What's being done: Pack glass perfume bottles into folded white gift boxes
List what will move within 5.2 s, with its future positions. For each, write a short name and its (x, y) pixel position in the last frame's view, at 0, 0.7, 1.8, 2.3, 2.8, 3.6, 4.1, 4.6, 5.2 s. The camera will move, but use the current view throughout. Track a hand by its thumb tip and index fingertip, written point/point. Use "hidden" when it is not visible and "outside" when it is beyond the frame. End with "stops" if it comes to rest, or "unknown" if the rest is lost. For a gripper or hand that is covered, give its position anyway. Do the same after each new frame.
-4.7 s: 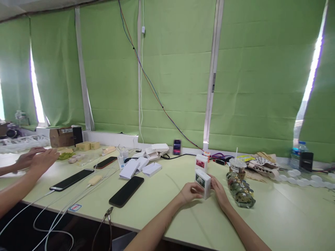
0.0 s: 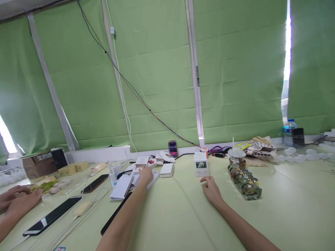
white gift box with green flower picture: (142, 162) (191, 186) (188, 177) (188, 175) (195, 179) stops
left hand: (152, 161)/(153, 160) (184, 173)/(180, 169) (190, 183)/(185, 174) (197, 194)/(187, 171) (200, 198)/(194, 175) (201, 197)/(197, 175) (202, 201)/(197, 176) (200, 195)/(196, 177) (199, 192)/(195, 177)
right hand: (206, 187)/(201, 183) (201, 177)/(200, 171) (197, 183)/(195, 172) (199, 183)/(197, 173) (208, 190)/(203, 176) (209, 183)/(202, 176) (209, 182)/(203, 175) (207, 184)/(202, 175) (207, 188)/(202, 173)

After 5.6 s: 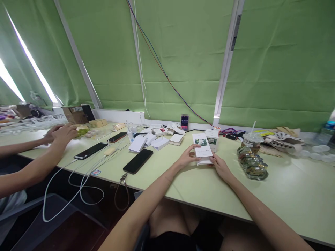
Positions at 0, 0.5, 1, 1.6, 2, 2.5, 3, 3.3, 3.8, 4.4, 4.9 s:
white gift box with green flower picture: (203, 149) (202, 147) (202, 146) (203, 146) (204, 146) (203, 146) (204, 147) (204, 147) (203, 152) (204, 154) (207, 156)
left hand: (202, 160)/(201, 148) (201, 159)/(200, 146) (201, 158)/(200, 146) (201, 160)/(201, 146) (202, 163)/(202, 147) (202, 160)/(201, 148) (202, 161)/(203, 150) (201, 158)/(202, 149) (201, 155)/(196, 140) (202, 160)/(197, 145) (203, 160)/(195, 148)
right hand: (210, 157)/(207, 148) (211, 156)/(206, 148) (208, 159)/(205, 149) (209, 156)/(205, 150) (210, 156)/(206, 152) (209, 158)/(206, 152) (208, 159)/(206, 151) (208, 159)/(206, 150) (209, 158)/(209, 150) (218, 153)/(215, 151) (216, 154)/(215, 145)

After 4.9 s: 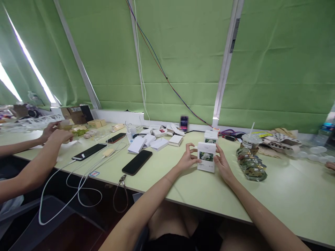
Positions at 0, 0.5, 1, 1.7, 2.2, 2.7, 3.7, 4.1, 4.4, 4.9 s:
white gift box with green flower picture: (206, 158) (208, 159) (207, 159) (205, 162) (205, 162) (205, 165) (206, 163) (212, 163) stops
plain white cardboard insert: (176, 140) (176, 140) (176, 140) (176, 140) (176, 140) (176, 140) (176, 140) (176, 140) (175, 140) (178, 174)
left hand: (203, 161)/(194, 149) (203, 162)/(199, 154) (203, 160)/(200, 155) (197, 151)/(197, 161) (198, 151)/(199, 162) (201, 159)/(198, 162) (195, 151)/(194, 157) (176, 149)/(176, 143) (175, 146)/(178, 147) (191, 191)/(188, 190)
right hand: (215, 155)/(215, 146) (211, 158)/(218, 152) (218, 153)/(217, 152) (215, 156)/(212, 155) (216, 156)/(212, 154) (217, 156)/(214, 156) (214, 160)/(215, 152) (225, 159)/(223, 152) (231, 156)/(227, 151) (242, 182)/(243, 177)

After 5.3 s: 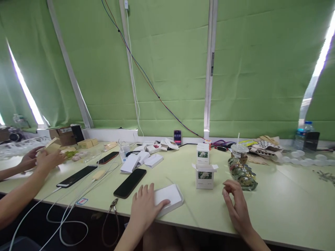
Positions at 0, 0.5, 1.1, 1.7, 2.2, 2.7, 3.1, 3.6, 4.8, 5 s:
white gift box with green flower picture: (205, 176) (205, 176) (205, 176) (205, 176) (205, 176) (205, 176) (205, 176) (205, 176) (219, 194) (219, 194)
plain white cardboard insert: (167, 199) (172, 201) (210, 201) (214, 199) (217, 200) (218, 203) (218, 203) (244, 188) (227, 183) (225, 183)
left hand: (167, 199)/(157, 187) (167, 218)/(171, 193) (185, 203)/(199, 185) (195, 203)/(205, 193) (203, 207)/(201, 180) (205, 203)/(209, 180) (212, 210)/(215, 185) (204, 180)/(192, 158) (213, 197)/(213, 184) (214, 196)/(213, 185)
right hand: (225, 192)/(223, 185) (216, 199)/(210, 192) (213, 214)/(206, 197) (224, 213)/(212, 185) (225, 200)/(210, 189) (234, 199)/(228, 187) (225, 205)/(218, 198) (262, 190)/(257, 188) (242, 184)/(235, 180) (241, 186)/(232, 182)

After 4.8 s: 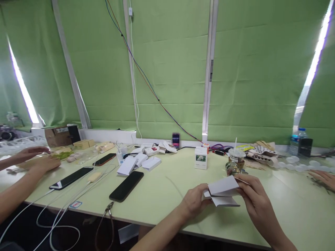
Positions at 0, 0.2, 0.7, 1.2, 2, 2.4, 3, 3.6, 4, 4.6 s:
white gift box with green flower picture: (216, 199) (216, 199) (219, 199) (221, 200) (221, 200) (215, 196) (217, 196) (198, 188) (199, 188) (202, 189)
glass perfume bottle: (244, 188) (244, 188) (244, 188) (244, 188) (244, 188) (244, 188) (244, 188) (244, 188) (239, 188) (230, 184)
left hand: (211, 201)/(211, 189) (211, 201)/(211, 189) (210, 199)/(213, 193) (211, 200)/(215, 196) (210, 203)/(216, 195) (204, 196)/(208, 183) (202, 198)/(209, 185) (193, 187)/(188, 171) (194, 188)/(187, 171) (195, 191)/(190, 172)
right hand: (239, 188)/(232, 185) (238, 190)/(230, 187) (234, 190)/(227, 189) (228, 196)/(227, 196) (226, 190)/(219, 187) (224, 184)/(217, 181) (225, 186)/(218, 181) (254, 182)/(252, 178) (244, 189)/(245, 187) (250, 179)/(246, 176)

